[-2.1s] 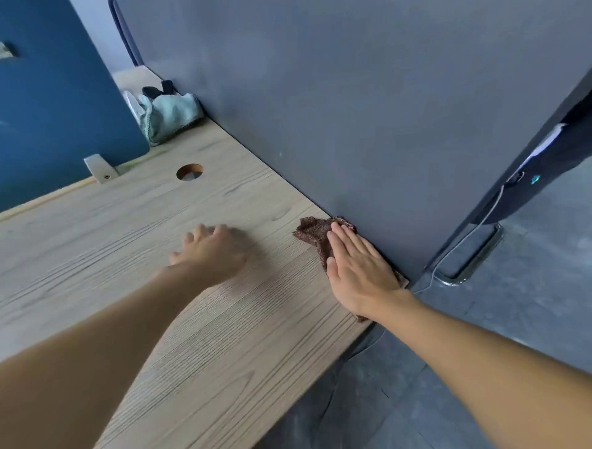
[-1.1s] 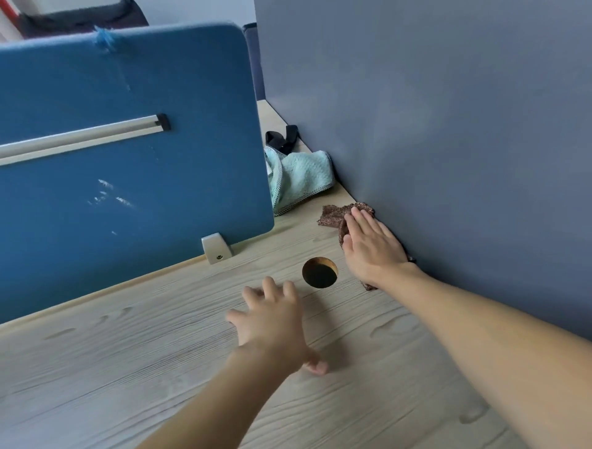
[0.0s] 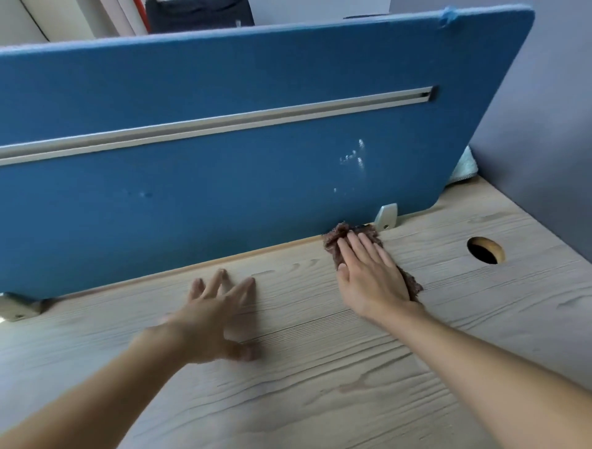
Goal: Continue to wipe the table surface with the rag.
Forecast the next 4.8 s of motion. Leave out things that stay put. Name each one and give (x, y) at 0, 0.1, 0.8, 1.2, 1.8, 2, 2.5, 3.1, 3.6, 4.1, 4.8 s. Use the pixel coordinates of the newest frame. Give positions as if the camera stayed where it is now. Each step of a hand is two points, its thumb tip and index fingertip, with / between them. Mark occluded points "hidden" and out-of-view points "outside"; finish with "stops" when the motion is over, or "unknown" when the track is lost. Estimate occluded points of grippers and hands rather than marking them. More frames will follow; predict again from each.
brown rag: (363, 255) (372, 255) (289, 274) (238, 290) (56, 347) outside outside outside outside outside outside
left hand: (260, 360)/(250, 272) (257, 351)/(249, 271) (249, 346)/(220, 282) (100, 401)/(79, 333) outside outside outside outside outside outside outside
right hand: (341, 258)/(343, 231) (349, 245)/(358, 225) (259, 270)/(270, 241) (199, 284)/(220, 255) (4, 373)/(28, 323) outside outside outside outside outside outside

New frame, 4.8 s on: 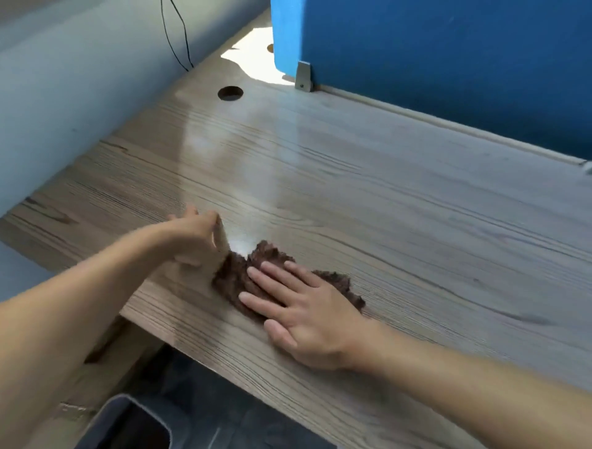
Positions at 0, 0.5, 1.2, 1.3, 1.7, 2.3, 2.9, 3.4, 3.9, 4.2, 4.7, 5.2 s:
brown rag: (278, 282) (446, 231) outside outside outside outside outside outside outside outside hidden hidden
left hand: (213, 254)/(217, 220) (303, 316)/(289, 228) (439, 377)/(422, 270) (454, 368)/(424, 268) (541, 404)/(542, 297) outside outside outside outside outside outside outside
right hand: (268, 323)/(244, 295) (408, 237)/(403, 210) (537, 313)/(510, 269) (539, 415)/(497, 363) outside outside outside outside outside outside outside outside

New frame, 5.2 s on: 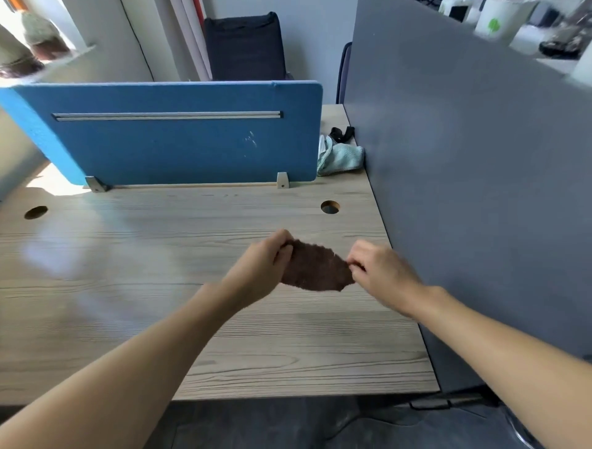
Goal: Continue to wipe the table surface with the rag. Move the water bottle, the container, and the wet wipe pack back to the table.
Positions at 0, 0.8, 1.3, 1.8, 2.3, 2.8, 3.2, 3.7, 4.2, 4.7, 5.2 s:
brown rag: (316, 267) (308, 342) (327, 339) (323, 338) (328, 334) (332, 323) (323, 322) (303, 321) stops
left hand: (287, 245)/(291, 251) (336, 307)/(334, 307) (322, 403)/(324, 349) (322, 405)/(307, 367) (312, 383)/(310, 378) (296, 299)/(298, 280) (293, 357)/(300, 348) (106, 274)/(125, 274) unknown
right hand: (355, 266)/(353, 270) (361, 344)/(361, 357) (372, 377)/(371, 373) (368, 337)/(369, 346) (362, 329)/(361, 336) (364, 317)/(359, 298) (346, 351)/(343, 324) (188, 286)/(191, 270) outside unknown

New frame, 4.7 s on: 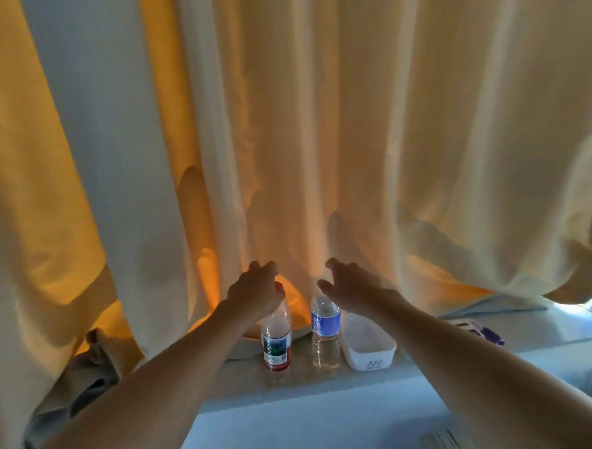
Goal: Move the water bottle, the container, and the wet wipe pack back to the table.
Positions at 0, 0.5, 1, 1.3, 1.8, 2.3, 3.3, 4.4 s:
red-capped water bottle: (276, 333) (275, 332) (447, 410) outside outside outside hidden outside
blue-label water bottle: (325, 326) (323, 334) outside outside hidden outside hidden outside
white plastic container: (368, 343) (368, 343) (368, 343) (368, 343) hidden hidden (372, 338) outside
paper cup: (411, 332) (411, 332) (411, 332) (411, 332) hidden hidden (412, 334) outside
left hand: (282, 282)/(277, 273) (292, 295)/(283, 289) (487, 371)/(465, 344) outside outside outside (374, 349)/(371, 338) outside
right hand: (318, 279)/(327, 267) (323, 299)/(334, 290) (549, 427)/(578, 418) outside unknown

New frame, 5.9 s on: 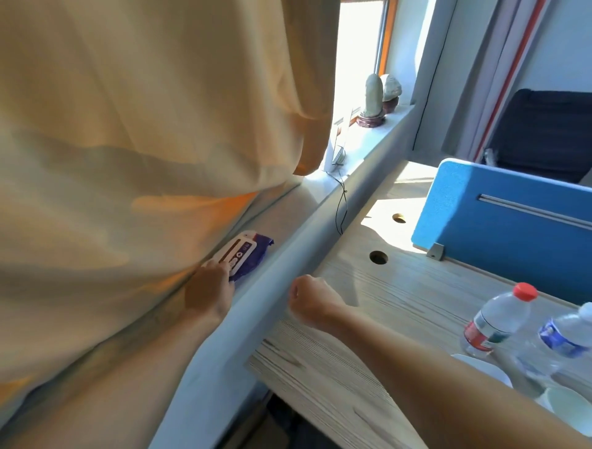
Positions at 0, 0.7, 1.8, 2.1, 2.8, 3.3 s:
purple wet wipe pack: (240, 256) (489, 256) outside stops
left hand: (231, 278)/(225, 271) (499, 247)/(477, 239) outside outside outside outside
right hand: (297, 297)/(297, 306) (497, 266)/(486, 252) outside outside outside unknown

